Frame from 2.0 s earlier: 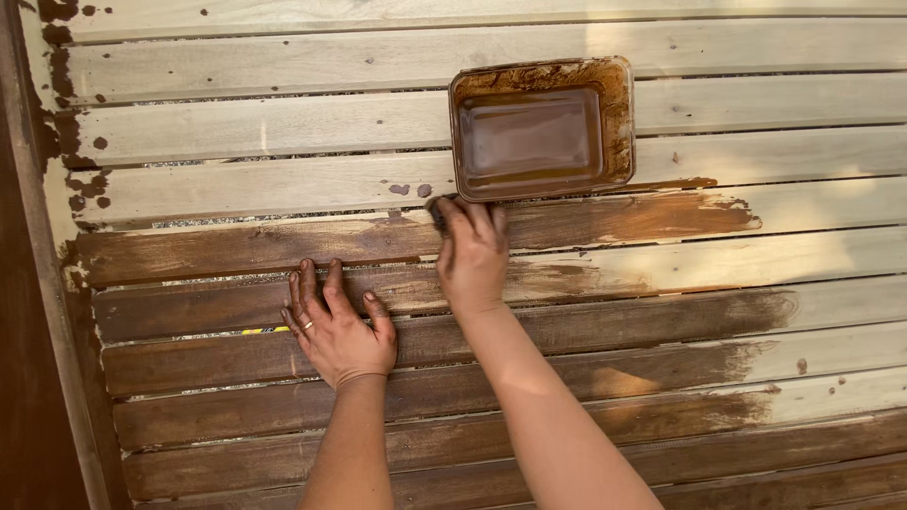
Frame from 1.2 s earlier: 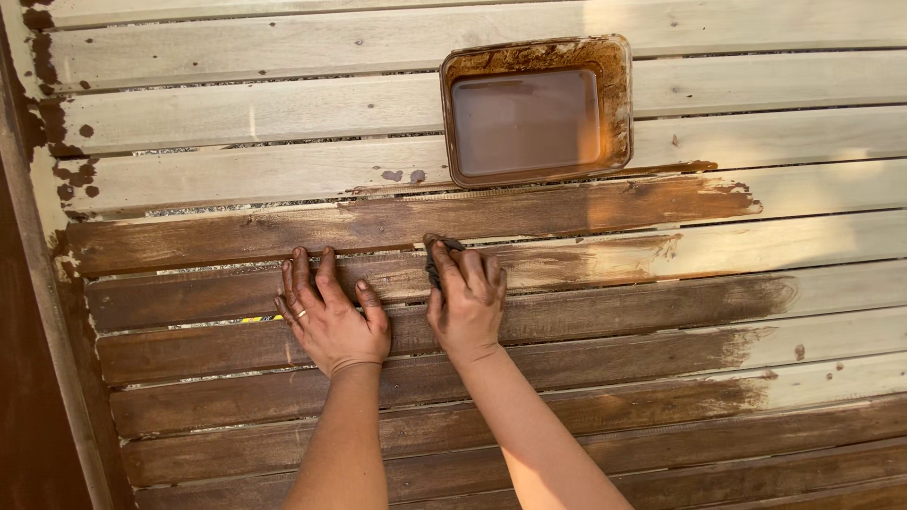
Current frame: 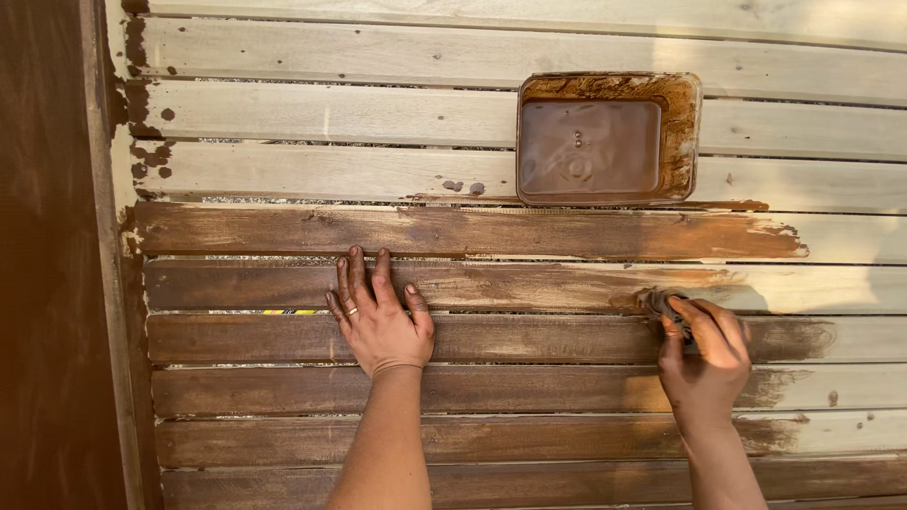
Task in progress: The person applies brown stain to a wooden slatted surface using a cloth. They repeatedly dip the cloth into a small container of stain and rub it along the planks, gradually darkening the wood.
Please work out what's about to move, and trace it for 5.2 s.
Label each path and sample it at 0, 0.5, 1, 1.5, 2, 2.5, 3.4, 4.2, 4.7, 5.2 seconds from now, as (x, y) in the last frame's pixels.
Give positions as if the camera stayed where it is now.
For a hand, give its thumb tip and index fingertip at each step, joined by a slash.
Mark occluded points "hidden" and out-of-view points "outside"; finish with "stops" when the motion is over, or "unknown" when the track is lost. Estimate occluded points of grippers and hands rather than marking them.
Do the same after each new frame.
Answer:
dark stain-soaked cloth: (666, 312) (457, 287) (527, 265) (772, 293) (324, 290) (657, 317) (441, 346) (343, 304) (336, 274) (400, 210)
left hand: (406, 286)/(380, 247) (401, 286)/(377, 248) (401, 284)/(377, 246) (400, 280)/(376, 242) (278, 377)/(254, 336) (325, 332)/(294, 294) (327, 330)/(306, 293) (325, 329)/(295, 291) (326, 328)/(296, 288) (335, 331)/(305, 290)
right hand: (685, 318)/(689, 299) (493, 309)/(479, 284) (537, 281)/(533, 258) (754, 295)/(763, 279) (363, 319)/(340, 290) (661, 334)/(648, 308) (460, 367)/(449, 338) (371, 320)/(350, 298) (361, 290)/(343, 264) (401, 221)/(399, 195)

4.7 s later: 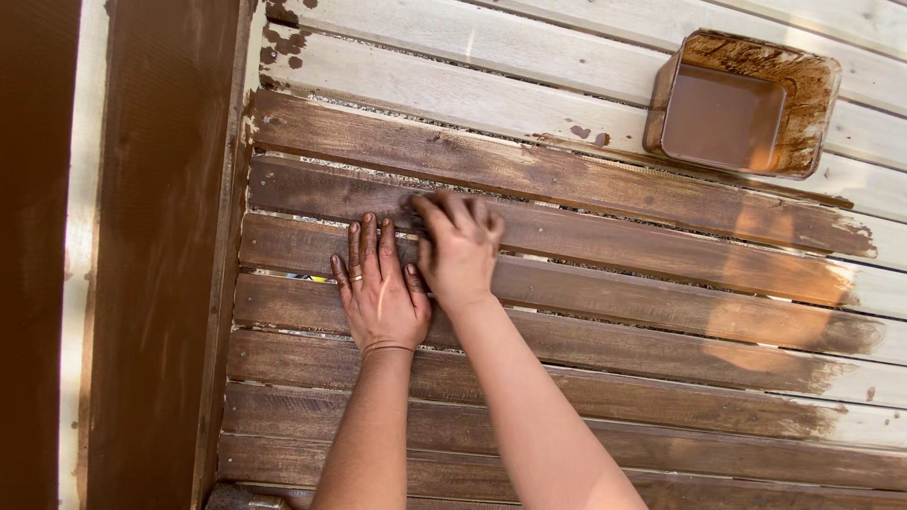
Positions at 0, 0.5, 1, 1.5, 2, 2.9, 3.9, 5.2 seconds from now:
dark stain-soaked cloth: (422, 213) (497, 158) (616, 170) (768, 163) (588, 185) (741, 200) (367, 140) (323, 90)
left hand: (408, 264)/(383, 218) (415, 269)/(390, 223) (400, 251)/(372, 206) (398, 237)/(366, 186) (395, 240)/(363, 191) (399, 238)/(366, 186) (396, 236)/(343, 187) (408, 237)/(358, 192)
right hand: (441, 233)/(433, 203) (494, 170)/(501, 143) (634, 181)/(638, 150) (746, 166)/(763, 147) (600, 197)/(604, 167) (730, 209)/(745, 190) (393, 174)/(386, 129) (366, 127)/(328, 105)

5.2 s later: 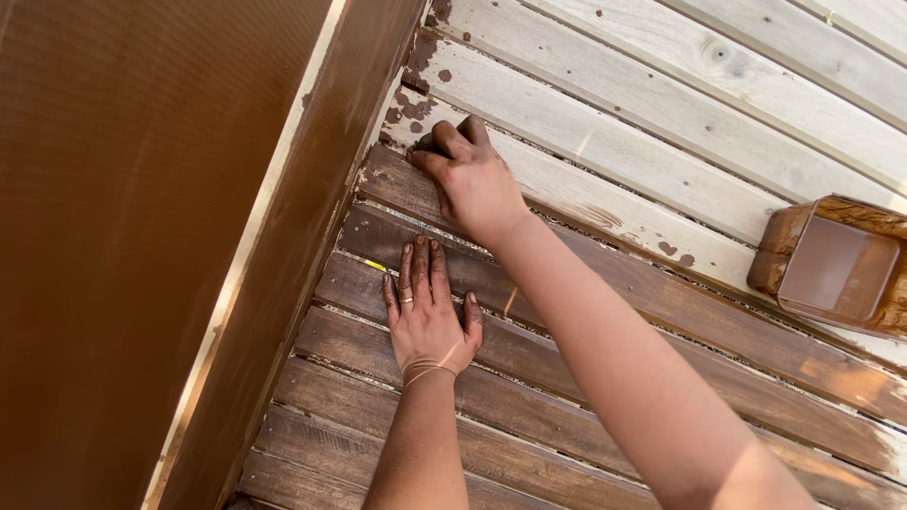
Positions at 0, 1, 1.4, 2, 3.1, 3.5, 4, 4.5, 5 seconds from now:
dark stain-soaked cloth: (428, 147) (540, 241) (433, 194) (430, 113) (423, 93) (361, 253) (376, 222) (376, 217) (360, 245)
left hand: (468, 297)/(432, 243) (471, 296)/(434, 241) (474, 296)/(435, 242) (476, 302)/(437, 245) (474, 303)/(439, 247) (483, 316)/(450, 269) stops
right hand: (457, 188)/(429, 162) (546, 258)/(525, 241) (466, 221)/(437, 204) (431, 119)/(428, 103) (428, 92)/(424, 85) (366, 228)/(364, 212) (377, 223)/(376, 202) (365, 222)/(363, 185) (353, 252)/(362, 218)

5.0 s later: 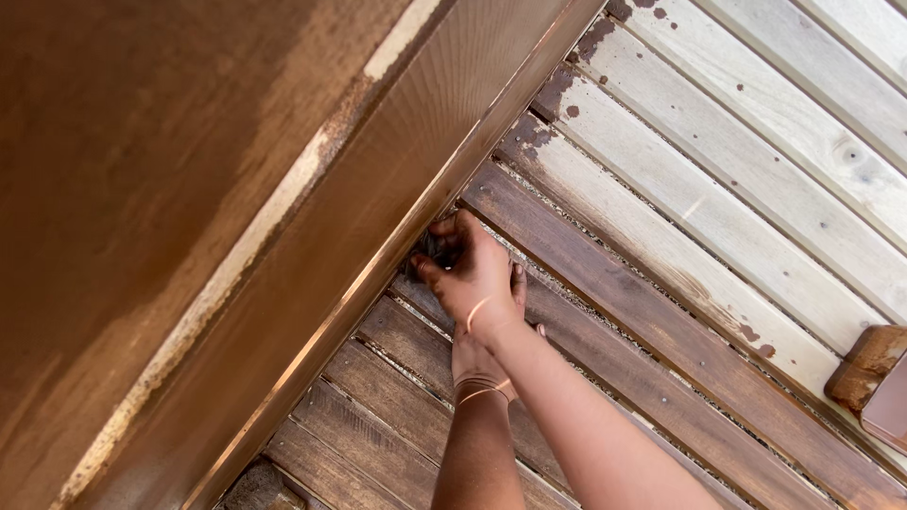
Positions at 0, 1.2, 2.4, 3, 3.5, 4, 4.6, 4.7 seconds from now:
dark stain-soaked cloth: (439, 248) (342, 350) (397, 322) (393, 326) outside outside outside outside
left hand: (536, 350)/(508, 288) (422, 481)/(417, 433) outside/(337, 492) (354, 497)/(356, 442) outside/(427, 487) outside outside unknown
right hand: (432, 253)/(448, 222) (332, 367)/(350, 341) (411, 373)/(392, 326) (402, 368)/(388, 332) outside outside outside unknown

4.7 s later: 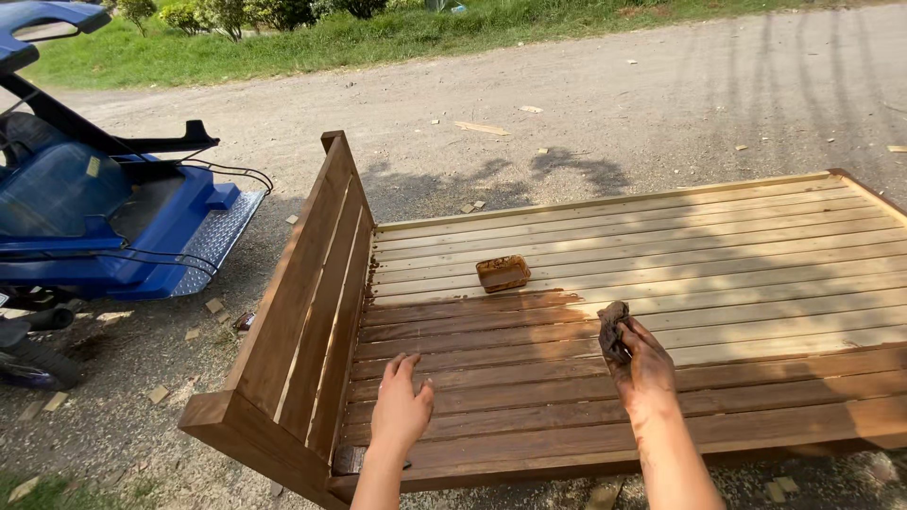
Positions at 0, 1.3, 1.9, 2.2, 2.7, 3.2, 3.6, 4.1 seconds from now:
dark stain-soaked cloth: (614, 333) (801, 437) (590, 248) (556, 225) (536, 247) (557, 274) (560, 295) (562, 307)
plastic tub of brown stain: (502, 273) (502, 273) (502, 273) (502, 273) (502, 273) (503, 280) (509, 283) (555, 316)
left hand: (428, 385)/(414, 356) (380, 320)/(381, 296) (468, 262)/(467, 246) (475, 259)/(472, 246) (484, 275)/(475, 270) (490, 287)/(478, 290) (494, 296)/(488, 292) (523, 323)/(520, 314)
right hand: (629, 332)/(627, 318) (810, 449)/(811, 434) (592, 255)/(597, 248) (556, 229)/(561, 223) (540, 241)/(545, 249) (558, 267)/(566, 278) (556, 294)/(571, 297) (561, 319)/(563, 307)

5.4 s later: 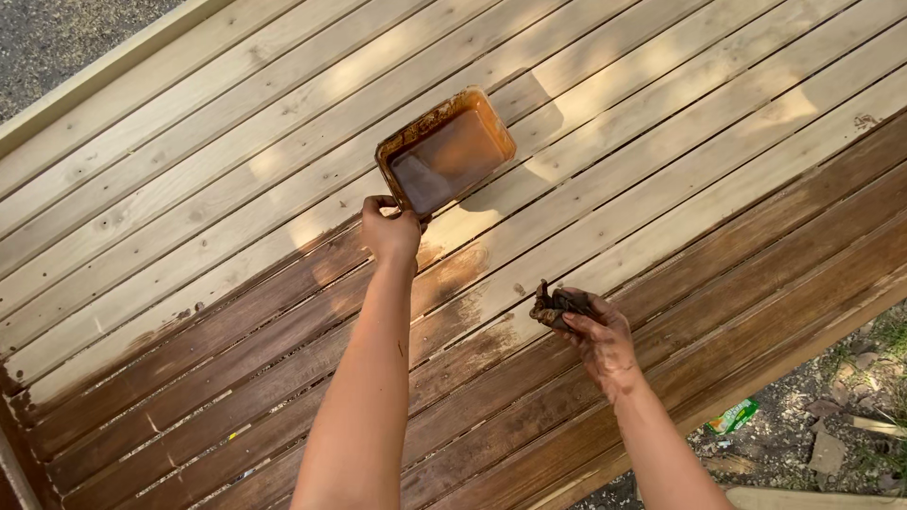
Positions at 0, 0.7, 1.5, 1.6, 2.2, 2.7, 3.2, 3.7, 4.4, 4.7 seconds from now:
dark stain-soaked cloth: (563, 307) (587, 278) (468, 358) (488, 350) (413, 381) (671, 232) (631, 298) (443, 392) (518, 362) (566, 314)
plastic tub of brown stain: (445, 152) (403, 102) (403, 102) (403, 102) hidden hidden hidden hidden hidden hidden
left hand: (413, 206)/(396, 195) (384, 152)/(363, 143) (441, 369)/(424, 345) (440, 369)/(422, 344) (395, 412)/(375, 393) (430, 423)/(402, 403) (432, 421)/(405, 399) (431, 419)/(404, 397) (447, 457)/(413, 448) (499, 395)/(466, 388)
right hand: (565, 309)/(563, 286) (588, 292)/(590, 266) (490, 372)/(472, 352) (514, 364)/(493, 352) (434, 401)/(421, 378) (658, 265)/(650, 233) (634, 315)/(610, 300) (475, 406)/(451, 399) (544, 375)/(525, 367) (600, 317)/(572, 315)

